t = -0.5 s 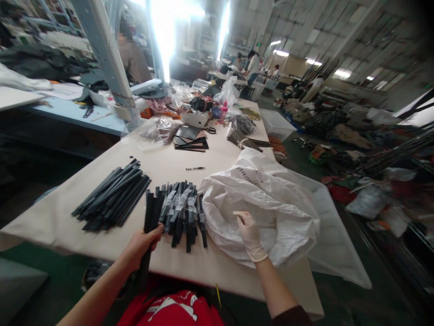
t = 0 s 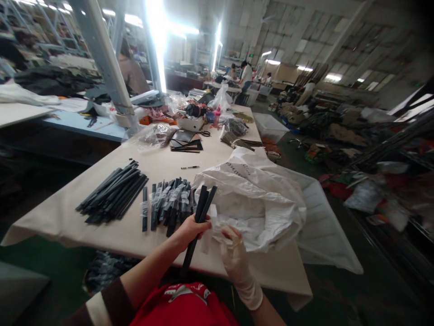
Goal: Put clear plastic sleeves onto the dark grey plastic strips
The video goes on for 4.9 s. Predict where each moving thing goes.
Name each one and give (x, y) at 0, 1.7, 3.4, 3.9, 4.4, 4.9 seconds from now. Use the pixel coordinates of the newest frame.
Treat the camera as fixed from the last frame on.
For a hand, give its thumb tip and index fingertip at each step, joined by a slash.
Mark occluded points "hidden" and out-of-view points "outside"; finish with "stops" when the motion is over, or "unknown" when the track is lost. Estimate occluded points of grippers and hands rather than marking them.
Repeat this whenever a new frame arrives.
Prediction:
bunch of dark grey plastic strips: (197, 226) (189, 240) hidden (165, 215) (208, 243) (190, 237)
dark grey plastic strip: hidden (198, 234) (145, 208) stops
clear plastic sleeve: (210, 228) (217, 214) (145, 206) stops
clear plastic sleeve: hidden hidden hidden (223, 212) (221, 257) (226, 234)
left hand: (213, 225)/(209, 221) (200, 243)/(195, 242) unknown
right hand: (221, 240)/(217, 229) (225, 210)/(223, 221) (220, 195)/(223, 198) (222, 211)/(221, 213) (218, 260)/(220, 251) (228, 228)/(227, 233)

